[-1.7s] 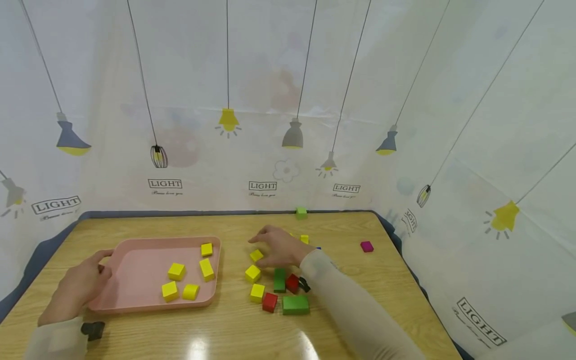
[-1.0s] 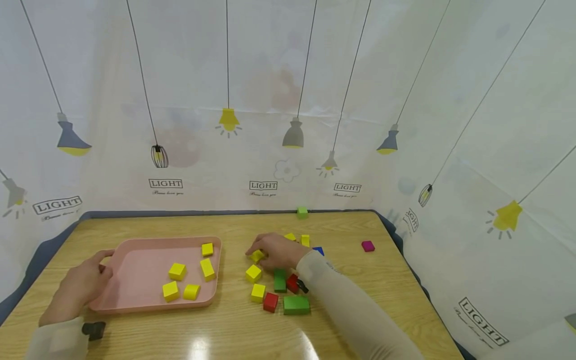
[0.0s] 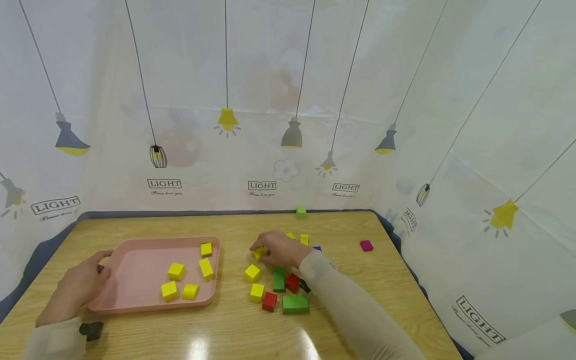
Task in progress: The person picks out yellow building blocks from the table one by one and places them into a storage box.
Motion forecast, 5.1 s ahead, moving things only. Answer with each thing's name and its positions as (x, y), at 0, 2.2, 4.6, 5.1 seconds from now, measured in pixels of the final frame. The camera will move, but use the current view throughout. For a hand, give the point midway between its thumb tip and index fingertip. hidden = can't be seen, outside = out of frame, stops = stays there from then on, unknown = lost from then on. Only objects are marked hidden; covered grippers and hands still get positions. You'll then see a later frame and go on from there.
yellow cube block: (259, 253) (192, 272) stops
right hand: (257, 252) (191, 266) (298, 243) (298, 244)

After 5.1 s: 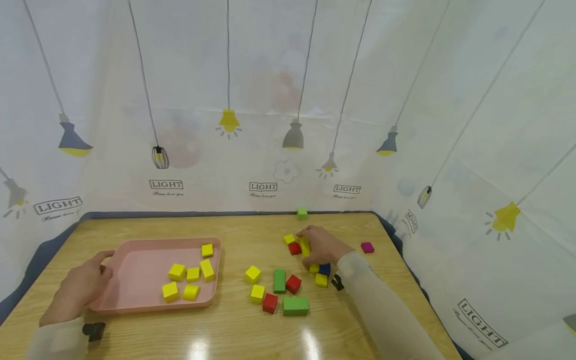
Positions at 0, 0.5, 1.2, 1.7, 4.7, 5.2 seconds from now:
long yellow arch block: (304, 246) (306, 246) (303, 242) (290, 241) (150, 288) (150, 287)
right hand: (299, 246) (301, 245) (299, 239) (286, 238) (154, 278) (192, 261)

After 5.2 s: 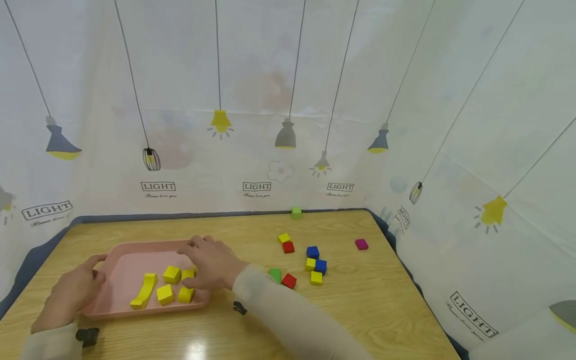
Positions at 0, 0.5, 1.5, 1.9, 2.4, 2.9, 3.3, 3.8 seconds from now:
yellow cube block: (284, 238) (284, 238) (280, 238) (281, 238) (279, 237) (271, 235) (264, 236) (260, 238)
right hand: (186, 263) (232, 243) (277, 237) (279, 239) (278, 238) (270, 235) (263, 236) (257, 238)

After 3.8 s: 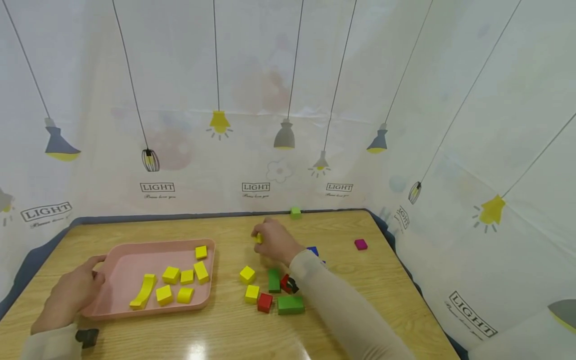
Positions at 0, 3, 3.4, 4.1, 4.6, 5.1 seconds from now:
yellow cube block: (259, 238) (198, 296) stops
right hand: (256, 239) (204, 283) (221, 278) (245, 289) (249, 292) (250, 293)

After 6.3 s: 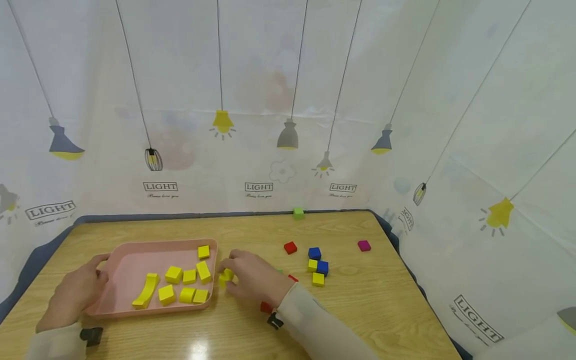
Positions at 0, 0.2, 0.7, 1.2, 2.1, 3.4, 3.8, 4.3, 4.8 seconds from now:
yellow cube block: (226, 276) (218, 271) (199, 254) (185, 252) (188, 260) stops
yellow cube block: (248, 273) (248, 273) (248, 273) (248, 273) (248, 273) (248, 273) (248, 273) (243, 273) (233, 267)
right hand: (227, 276) (219, 268) (201, 253) (188, 251) (204, 250) (250, 271) (247, 272) (243, 273) (234, 268)

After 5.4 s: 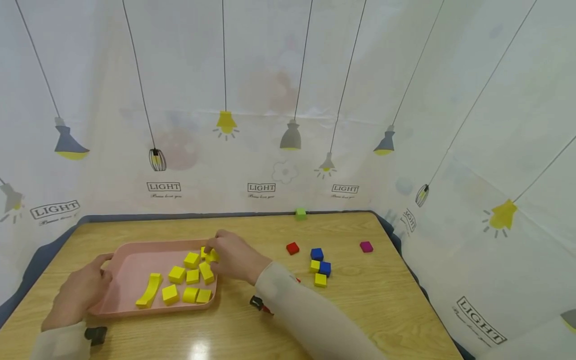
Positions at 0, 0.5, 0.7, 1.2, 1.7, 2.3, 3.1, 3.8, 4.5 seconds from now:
yellow cube block: (212, 256) (190, 252) (182, 253) (172, 253) (175, 256) (178, 260) stops
right hand: (213, 257) (192, 253) (185, 254) (175, 254) (174, 254) (192, 256) (250, 250) (303, 259) (313, 275)

